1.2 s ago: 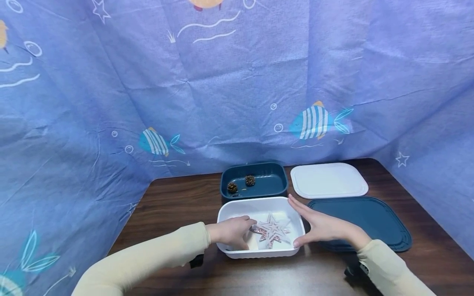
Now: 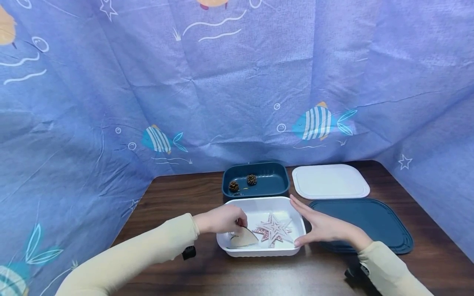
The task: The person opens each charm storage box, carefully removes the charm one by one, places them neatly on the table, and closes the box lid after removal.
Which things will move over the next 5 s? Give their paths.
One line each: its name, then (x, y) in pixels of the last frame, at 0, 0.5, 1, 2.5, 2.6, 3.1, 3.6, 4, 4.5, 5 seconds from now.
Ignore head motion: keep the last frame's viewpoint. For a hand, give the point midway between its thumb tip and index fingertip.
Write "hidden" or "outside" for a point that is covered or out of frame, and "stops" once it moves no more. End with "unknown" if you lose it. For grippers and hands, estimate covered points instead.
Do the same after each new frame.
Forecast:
wooden heart charm: (244, 238) (240, 199) (231, 181) (193, 166) (193, 166) (199, 174) (202, 181) stops
left hand: (244, 232) (239, 194) (225, 177) (187, 166) (187, 166) (192, 174) (195, 180) (194, 183) (193, 182) (202, 185)

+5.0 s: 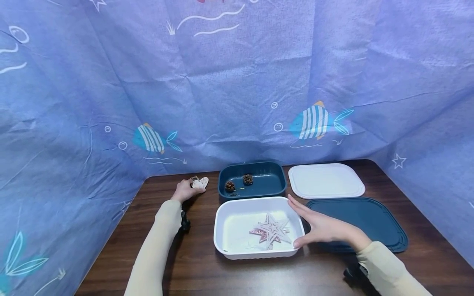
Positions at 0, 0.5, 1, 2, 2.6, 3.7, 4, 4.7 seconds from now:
left hand: (197, 186) (193, 190) (193, 190) (221, 156) (267, 173) (278, 218) (275, 226) (273, 231)

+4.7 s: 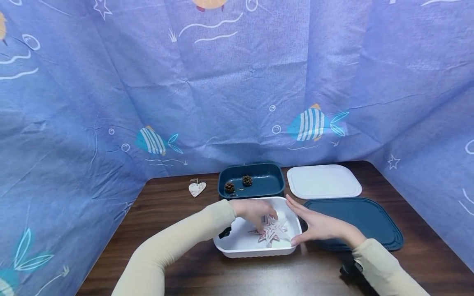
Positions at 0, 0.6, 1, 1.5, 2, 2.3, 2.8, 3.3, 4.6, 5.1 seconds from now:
white five-pointed star charm: (271, 229) (271, 227) (263, 207) (240, 187) (217, 181) (202, 183) (192, 198) (191, 204) (191, 208) (190, 210)
left hand: (272, 230) (271, 226) (263, 210) (237, 191) (212, 182) (197, 186) (187, 201) (187, 208) (187, 212) (186, 214)

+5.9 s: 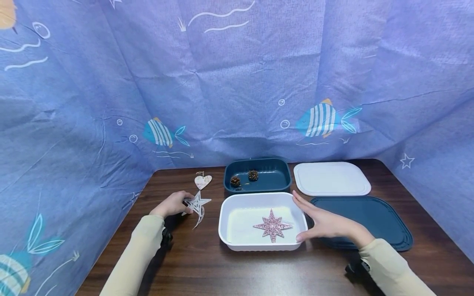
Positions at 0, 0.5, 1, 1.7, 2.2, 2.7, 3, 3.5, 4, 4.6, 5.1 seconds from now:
left hand: (192, 207) (194, 202) (212, 183) (258, 190) (278, 211) (282, 222) (278, 229) (274, 233) (270, 233) stops

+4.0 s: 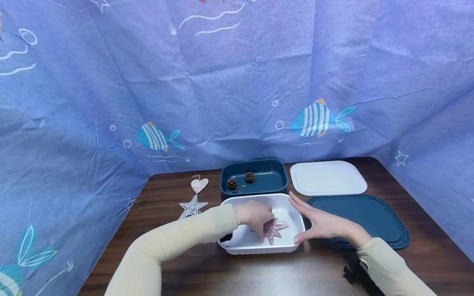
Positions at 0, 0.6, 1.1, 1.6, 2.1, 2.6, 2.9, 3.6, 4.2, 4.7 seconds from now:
pink glitter star charm: (270, 229) (269, 229) (268, 229) (267, 229) (267, 227) (267, 221) (266, 210) (249, 187) (219, 179) (191, 187)
left hand: (267, 235) (265, 233) (265, 235) (262, 234) (261, 231) (262, 222) (263, 214) (246, 190) (214, 182) (184, 193)

